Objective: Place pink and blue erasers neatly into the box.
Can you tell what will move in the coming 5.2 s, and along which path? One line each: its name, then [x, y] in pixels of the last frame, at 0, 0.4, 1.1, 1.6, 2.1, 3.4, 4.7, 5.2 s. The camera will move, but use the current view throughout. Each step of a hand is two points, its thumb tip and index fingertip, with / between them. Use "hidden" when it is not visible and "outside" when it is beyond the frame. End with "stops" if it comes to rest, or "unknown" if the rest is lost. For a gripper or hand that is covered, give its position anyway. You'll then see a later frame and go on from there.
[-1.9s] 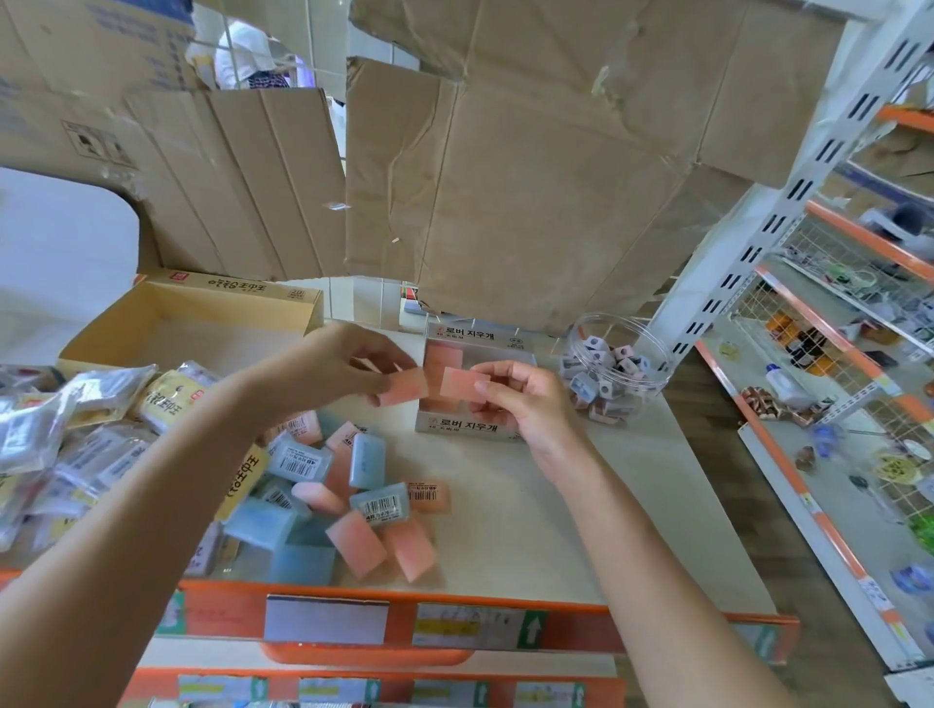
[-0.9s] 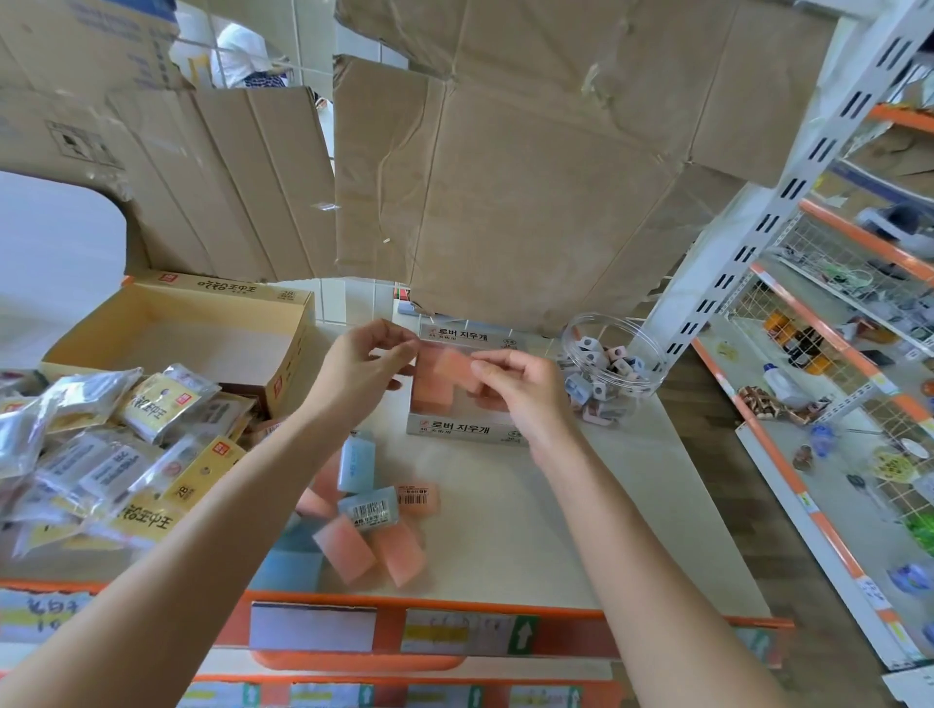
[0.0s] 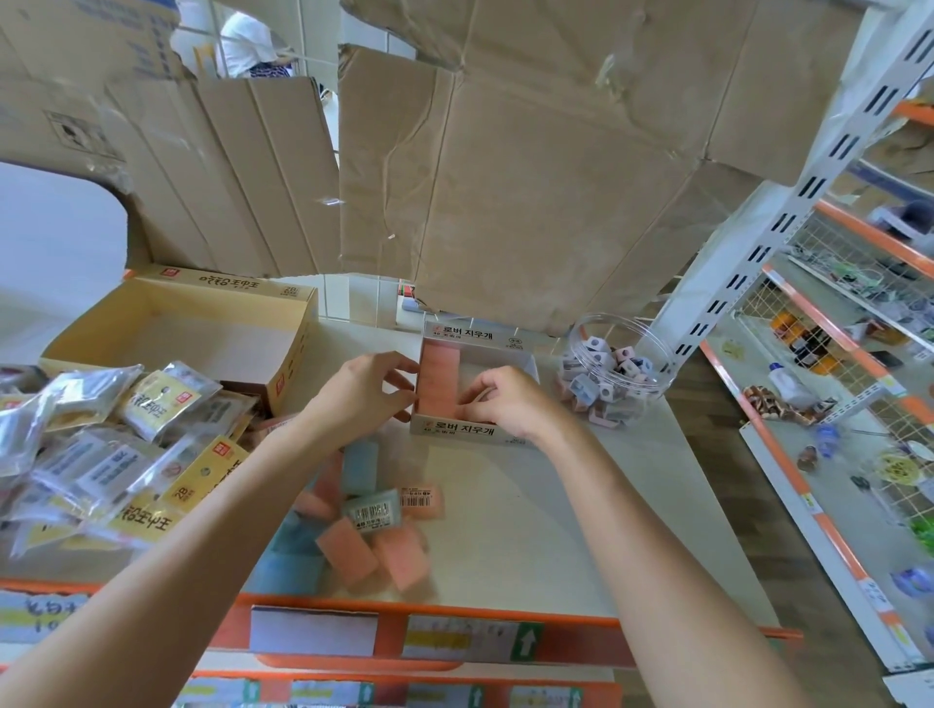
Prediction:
pink eraser: [420, 501] [420, 501] [421, 501] [429, 424] [459, 413] [470, 448] [466, 406] [472, 391]
pink eraser: [403, 556] [403, 556] [403, 556] [403, 556] [403, 556] [417, 559] [450, 400] [460, 387]
left hand: [411, 392]/[423, 372] [407, 386]/[420, 375] [435, 501]/[445, 481] [442, 428]/[434, 414] [436, 417]/[454, 407] [420, 561]/[446, 532] [465, 439]/[470, 363] [463, 408]/[466, 374]
right hand: [446, 413]/[457, 407] [448, 401]/[455, 399] [460, 436]/[463, 437] [456, 451]/[453, 434] [471, 413]/[465, 403] [485, 452]/[473, 438] [478, 406]/[473, 400] [483, 388]/[481, 383]

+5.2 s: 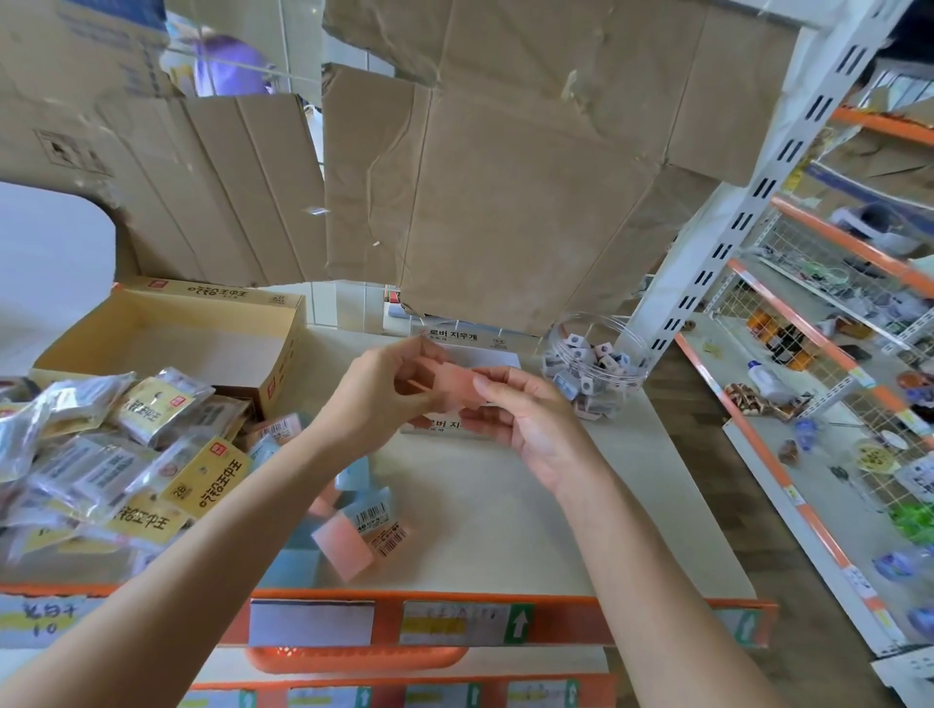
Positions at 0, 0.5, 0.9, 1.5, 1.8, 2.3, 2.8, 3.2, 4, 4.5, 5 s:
pink eraser: [458, 385] [467, 362] stops
pink eraser: [447, 382] [465, 356] stops
pink eraser: [343, 545] [343, 545] [343, 545] [343, 545] [343, 545] [343, 545] [343, 545] [343, 545] [376, 501] [423, 443] [437, 384]
pink eraser: [387, 540] [387, 540] [387, 540] [387, 540] [387, 540] [387, 540] [392, 543] [417, 525] [444, 459] [452, 446] [447, 387]
left hand: [451, 403]/[452, 369] [405, 363]/[409, 354] [402, 371]/[416, 359] [402, 372]/[416, 361] [411, 370]/[410, 344] [414, 420]/[420, 416] [384, 462]/[388, 459] [388, 453]/[397, 450] [405, 514]/[394, 496] [416, 429]/[436, 428] [432, 377]/[445, 359]
right hand: [469, 383]/[466, 378] [473, 357]/[468, 356] [468, 357]/[480, 365] [474, 375]/[475, 368] [475, 369]/[482, 359] [421, 461]/[416, 445] [408, 558]/[405, 514] [427, 509]/[441, 523] [459, 458]/[445, 436] [452, 426]/[447, 413] [433, 414]/[443, 374]

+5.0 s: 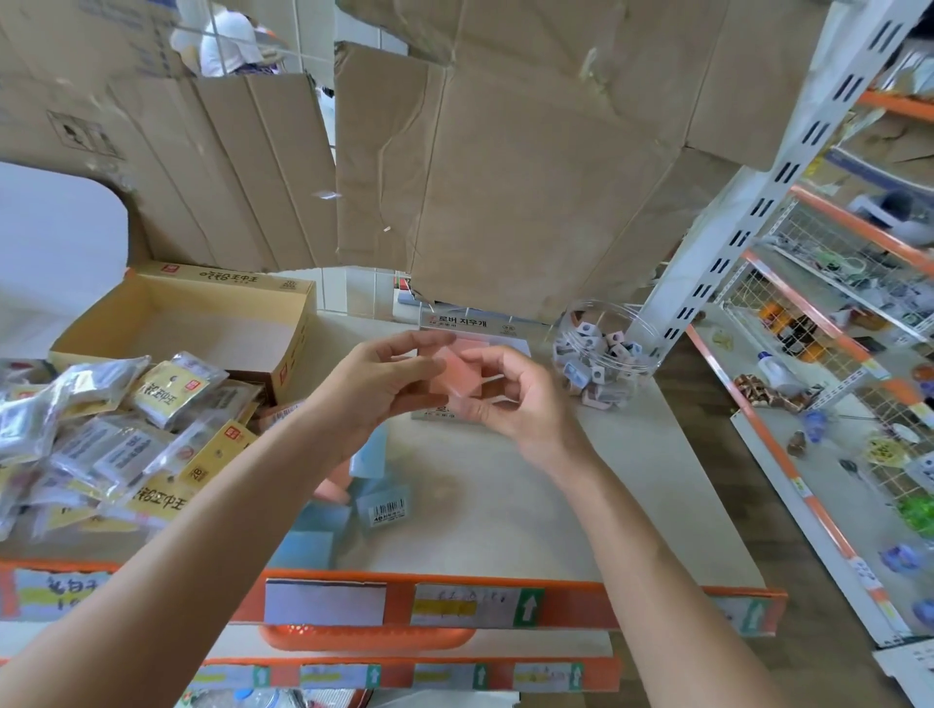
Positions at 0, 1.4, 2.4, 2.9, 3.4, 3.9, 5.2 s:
pink eraser: [450, 371] [473, 365] [472, 362] [472, 360] [474, 370] [472, 369] [469, 360]
left hand: [444, 363]/[457, 345] [414, 366]/[428, 347] [418, 368]/[427, 349] [419, 367]/[438, 345] [406, 394]/[410, 383] [411, 399]/[418, 386] [396, 418]/[404, 402]
right hand: [445, 400]/[455, 361] [495, 378]/[502, 353] [490, 379]/[487, 381] [469, 386]/[486, 381] [479, 380]/[482, 357] [475, 399]/[481, 369] [460, 379]/[462, 367]

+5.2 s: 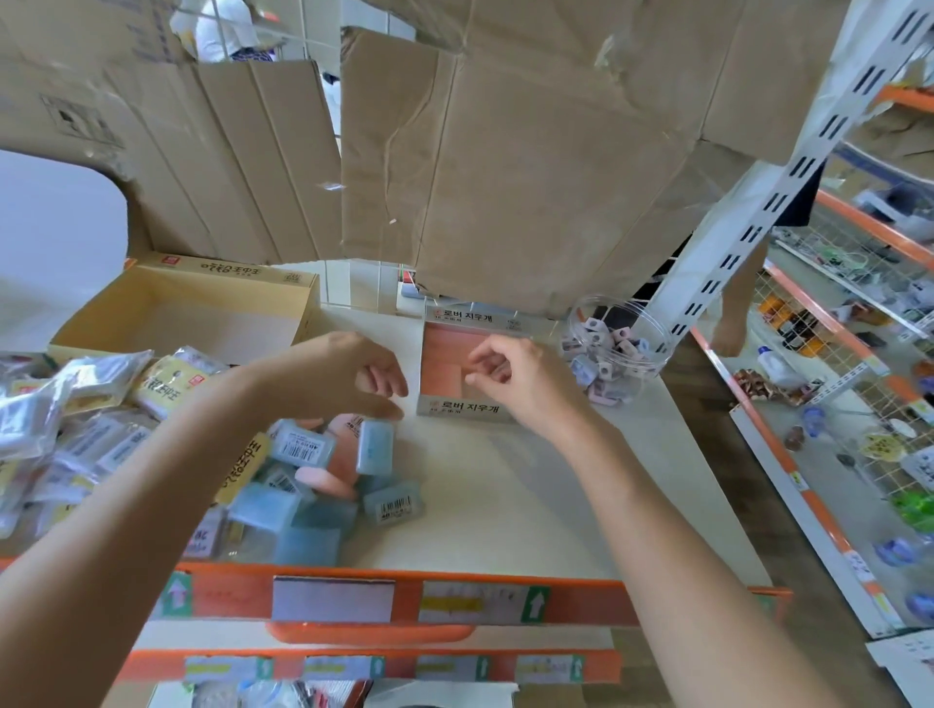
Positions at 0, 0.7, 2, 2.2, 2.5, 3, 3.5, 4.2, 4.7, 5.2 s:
blue eraser: [375, 447] [400, 427] [470, 408] [479, 397] [478, 402] [474, 407] [482, 379] stops
blue eraser: [393, 504] [393, 504] [424, 464] [418, 427] [419, 409] [435, 408] [433, 385] [471, 369] [480, 382] [478, 381]
left hand: [402, 416]/[410, 399] [410, 427]/[415, 387] [436, 477]/[446, 462] [424, 446]/[436, 431] [423, 422]/[417, 409] [440, 415]/[445, 388] [422, 386]/[433, 364] [469, 394]/[467, 342] [426, 365]/[430, 337] [426, 369]/[431, 337]
right hand: [466, 375]/[468, 363] [417, 415]/[420, 410] [479, 407]/[474, 395] [488, 401]/[479, 386] [486, 399]/[464, 391] [475, 396]/[468, 395] [490, 374]/[489, 370] [480, 363]/[486, 361] [484, 361]/[492, 366] [487, 379]/[495, 384]

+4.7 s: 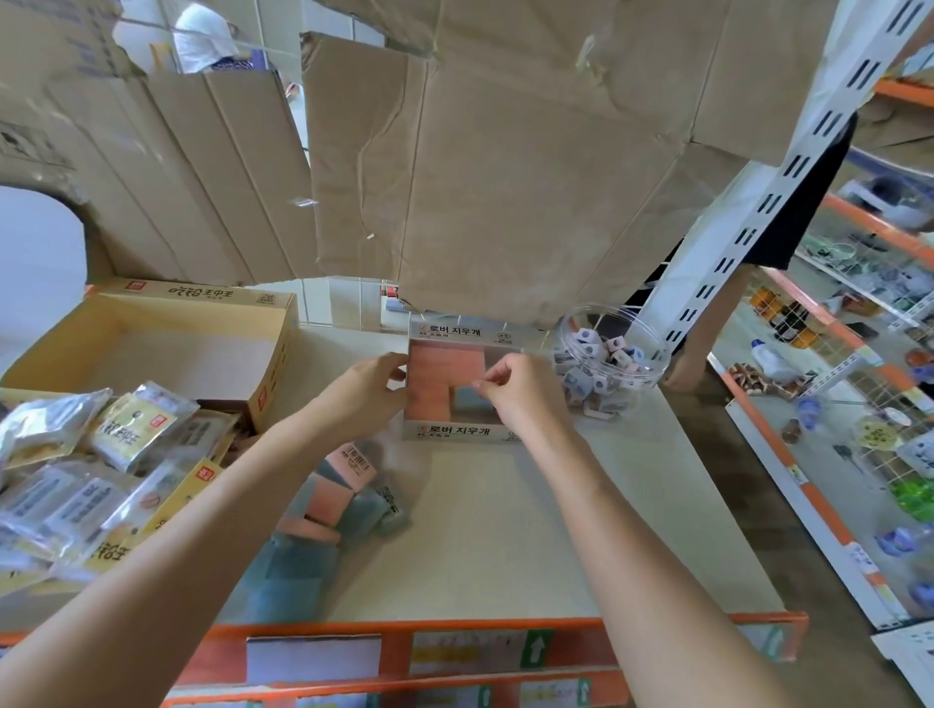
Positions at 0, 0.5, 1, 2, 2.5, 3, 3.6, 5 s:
blue eraser: [365, 512] [365, 512] [365, 512] [440, 439] [441, 411] [462, 428] [467, 426] [471, 411]
blue eraser: [390, 511] [390, 511] [390, 511] [390, 511] [390, 511] [390, 511] [413, 473] [471, 417]
left hand: [412, 385]/[416, 355] [412, 390]/[417, 355] [410, 385]/[406, 351] [432, 462]/[440, 426] [426, 406]/[444, 404] [386, 515]/[409, 471] [421, 443]/[435, 424] [406, 387]/[414, 352]
right hand: [473, 379]/[482, 383] [477, 397]/[486, 403] [480, 382]/[490, 382] [455, 448]/[445, 421] [440, 435]/[448, 403] [458, 440]/[467, 432] [466, 436]/[470, 429] [469, 418]/[487, 401]

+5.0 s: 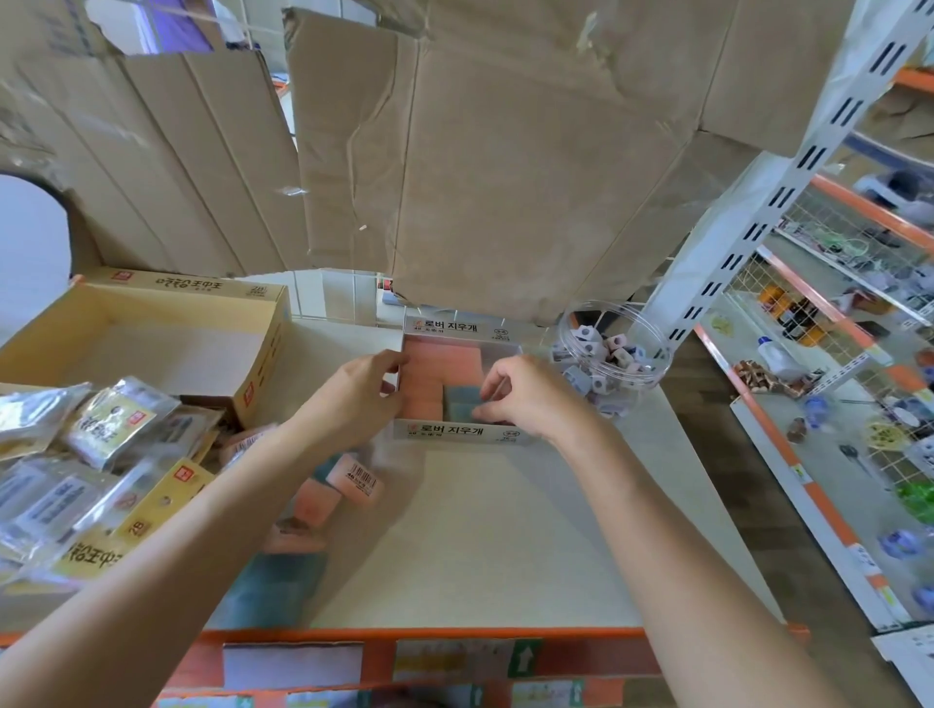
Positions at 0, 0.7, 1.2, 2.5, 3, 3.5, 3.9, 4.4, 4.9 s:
blue eraser: hidden hidden hidden [325, 449] [326, 458] [374, 414] [371, 428] [370, 437] [385, 423]
blue eraser: [266, 497] [266, 497] [266, 497] [266, 497] [266, 497] [266, 497] [278, 499] [278, 482] [345, 442]
left hand: [398, 384]/[408, 348] [397, 388]/[410, 351] [391, 385]/[408, 350] [321, 447]/[341, 436] [317, 430]/[327, 427] [356, 450]/[374, 388] [294, 523]/[316, 487] [283, 487]/[322, 460] [320, 446]/[364, 410]
right hand: [462, 416]/[480, 399] [468, 406]/[487, 407] [490, 404]/[482, 406] [431, 406]/[420, 390] [412, 439]/[402, 422] [391, 407]/[380, 410] [389, 422]/[377, 422] [387, 431]/[377, 428] [402, 414]/[392, 411]

